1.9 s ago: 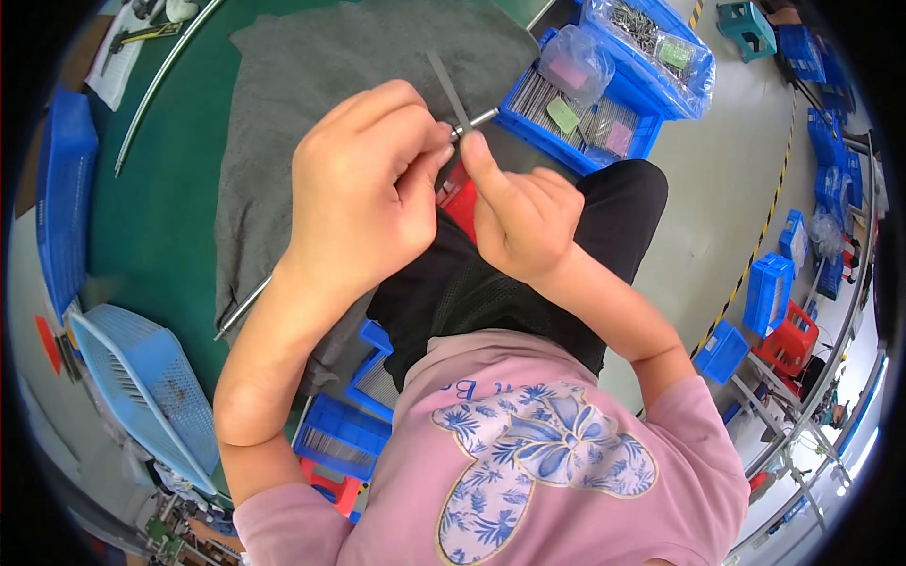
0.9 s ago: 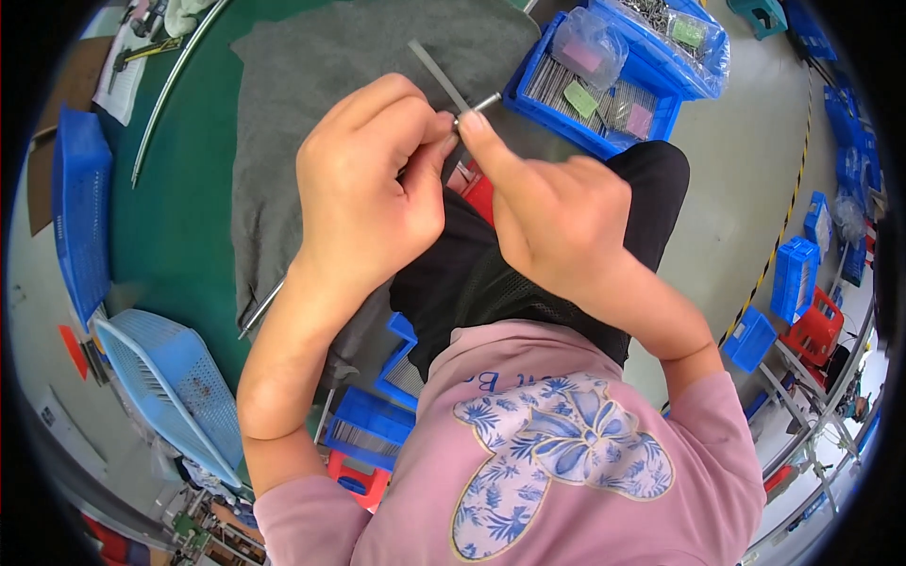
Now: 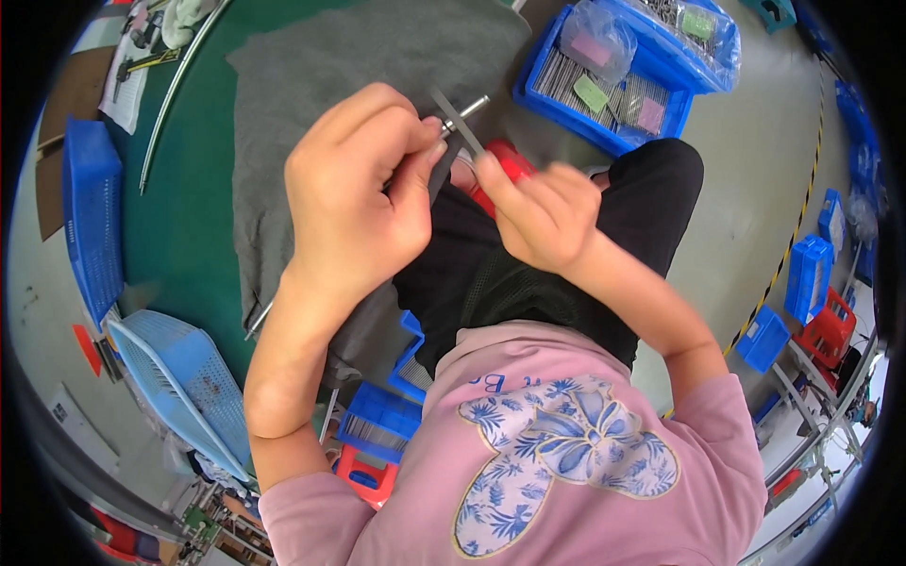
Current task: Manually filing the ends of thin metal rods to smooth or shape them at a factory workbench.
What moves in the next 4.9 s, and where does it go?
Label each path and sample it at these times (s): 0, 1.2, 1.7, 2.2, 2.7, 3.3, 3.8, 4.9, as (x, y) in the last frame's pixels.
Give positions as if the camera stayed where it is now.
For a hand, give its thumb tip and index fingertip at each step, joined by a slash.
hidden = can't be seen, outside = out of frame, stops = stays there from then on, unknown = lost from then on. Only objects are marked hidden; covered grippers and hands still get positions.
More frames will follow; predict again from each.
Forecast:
flat metal hand file: (462, 127) (560, 158) (592, 161) (601, 147) (597, 111) (639, 110) (499, 113) (518, 151)
thin steel rod with collar: (357, 207) (349, 208) (195, 141) hidden hidden hidden hidden hidden
thin steel rod with collar: hidden hidden hidden hidden (165, 335) (357, 212) (360, 200) (368, 218)
left hand: (429, 145)/(418, 147) (422, 147)/(412, 146) (231, 44)/(223, 43) (109, 283)/(104, 273) (169, 334)/(160, 324) (424, 178)/(438, 107) (447, 143)/(449, 109) (450, 144)/(450, 132)
right hand: (507, 180)/(474, 153) (582, 204)/(574, 178) (595, 197)/(593, 173) (605, 169)/(601, 145) (616, 148)/(609, 122) (618, 176)/(630, 134) (538, 183)/(523, 141) (565, 216)/(532, 172)

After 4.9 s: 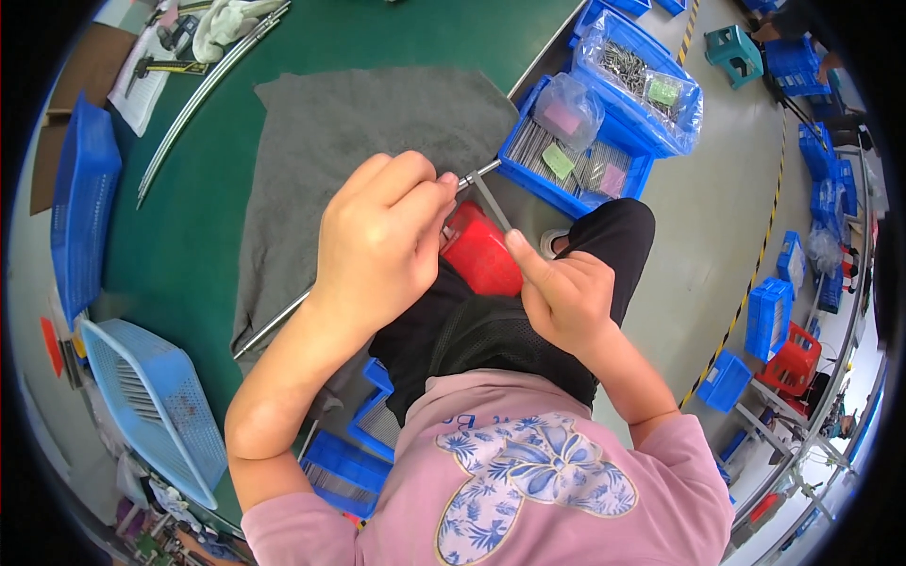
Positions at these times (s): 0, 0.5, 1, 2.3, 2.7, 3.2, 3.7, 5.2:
flat metal hand file: (494, 207) (462, 163) (405, 149) (472, 182) (474, 178) (457, 207) (412, 160) (462, 144)
thin steel rod with collar: (365, 252) (378, 232) (356, 237) (361, 244) (363, 247) (369, 233) (351, 243) (360, 242)
left hand: (441, 196)/(444, 185) (440, 193)/(451, 179) (401, 198)/(398, 204) (436, 196)/(437, 192) (441, 196)/(437, 194) (430, 189)/(433, 186) (400, 203)/(398, 206) (439, 197)/(436, 191)
right hand: (531, 264)/(506, 224) (503, 235)/(483, 192) (451, 228)/(425, 179) (498, 237)/(483, 201) (499, 233)/(486, 199) (493, 238)/(482, 212) (464, 235)/(440, 191) (517, 233)/(486, 190)

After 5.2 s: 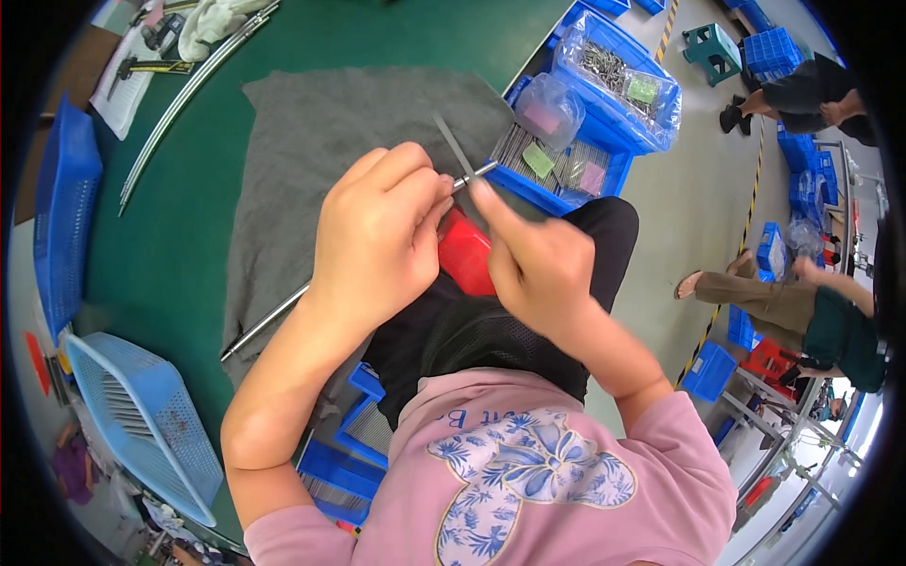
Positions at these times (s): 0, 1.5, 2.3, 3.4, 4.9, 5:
flat metal hand file: (457, 151) (481, 203) (471, 177) (375, 144) (522, 111) (498, 100)
thin steel rod with collar: (357, 250) (362, 255) (359, 255) (345, 205) hidden hidden
left hand: (436, 204)/(435, 199) (436, 200)/(435, 195) (430, 203)/(433, 196) (376, 186)/(369, 191) (353, 127)/(335, 126) (364, 122)/(347, 118)
right hand: (510, 240)/(482, 197) (480, 237)/(476, 215) (491, 238)/(478, 208) (403, 223)/(399, 166) (517, 157)/(518, 123) (497, 148)/(495, 112)

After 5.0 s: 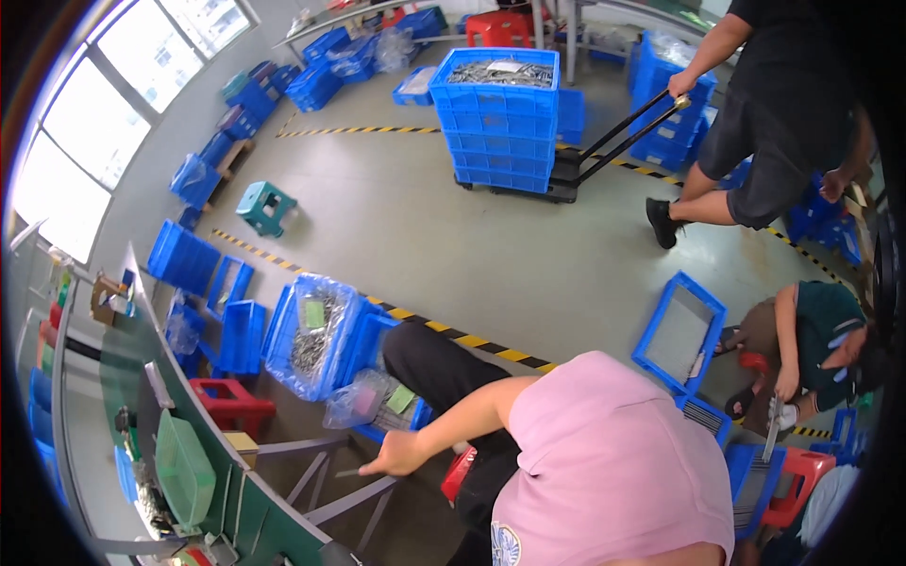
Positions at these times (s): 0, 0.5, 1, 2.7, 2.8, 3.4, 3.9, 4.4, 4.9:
flat metal hand file: (350, 473) (329, 554) (364, 526) (387, 536) (371, 545) (370, 544) (391, 527) (394, 526) (374, 531)
left hand: outside outside (387, 560)/outside stops
right hand: (385, 467)/(359, 473) (365, 543)/(344, 552) (411, 510)/(381, 528) (428, 513)/(394, 539) (418, 519)/(382, 545) (416, 518)/(382, 545) (432, 506)/(399, 533) (436, 514)/(406, 535) (423, 513)/(394, 533)

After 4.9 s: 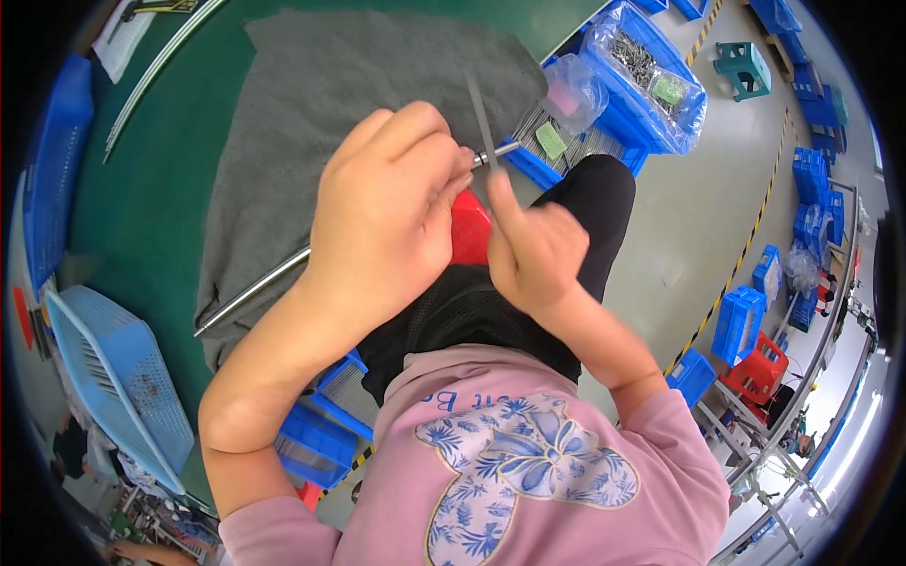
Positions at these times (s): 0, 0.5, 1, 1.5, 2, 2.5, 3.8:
flat metal hand file: (483, 123) (470, 109) (498, 172) (491, 182) (473, 126) (468, 120) (495, 183)
right hand: (502, 216)/(492, 174) (502, 207)/(483, 150) (534, 259)/(510, 211) (501, 242)/(494, 205) (494, 217)/(485, 176) (512, 221)/(483, 162) (507, 234)/(501, 205)

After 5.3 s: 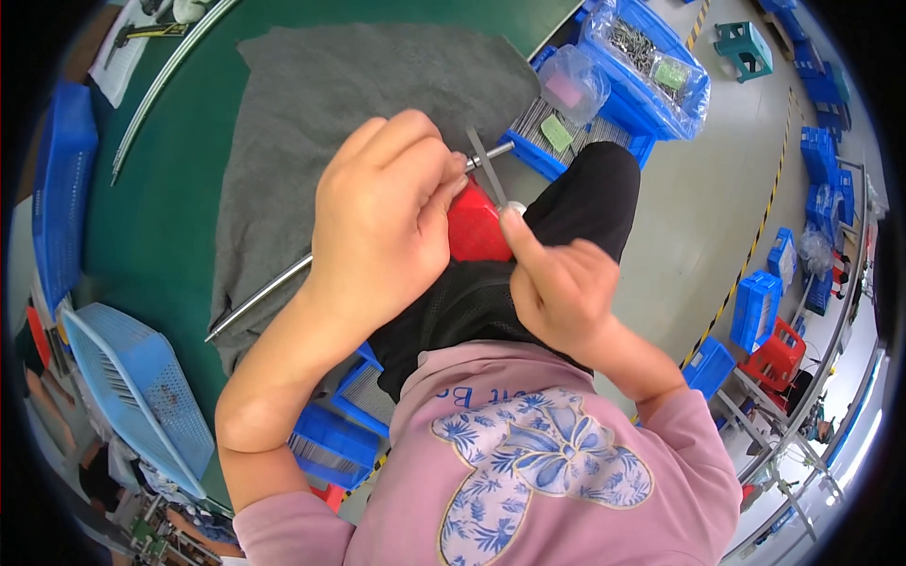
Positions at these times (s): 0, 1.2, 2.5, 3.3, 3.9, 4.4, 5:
flat metal hand file: (490, 171) (472, 160) (520, 228) (526, 177) (460, 67) (444, 58) (491, 31)
thin steel rod with collar: (358, 231) (356, 230) (352, 225) (46, 368) (273, 192) (280, 196) (361, 144)
grey cloth: (334, 149) (334, 149) (334, 149) (334, 149) (334, 149) (334, 149) (341, 203)
left hand: (443, 180)/(445, 177) (437, 183)/(433, 181) (428, 181)/(427, 173) unknown
right hand: (533, 250)/(504, 203) (512, 230)/(481, 180) (542, 256)/(534, 245) (526, 240)/(535, 209) (450, 148)/(441, 110) (468, 114)/(449, 97) (524, 91)/(516, 79)

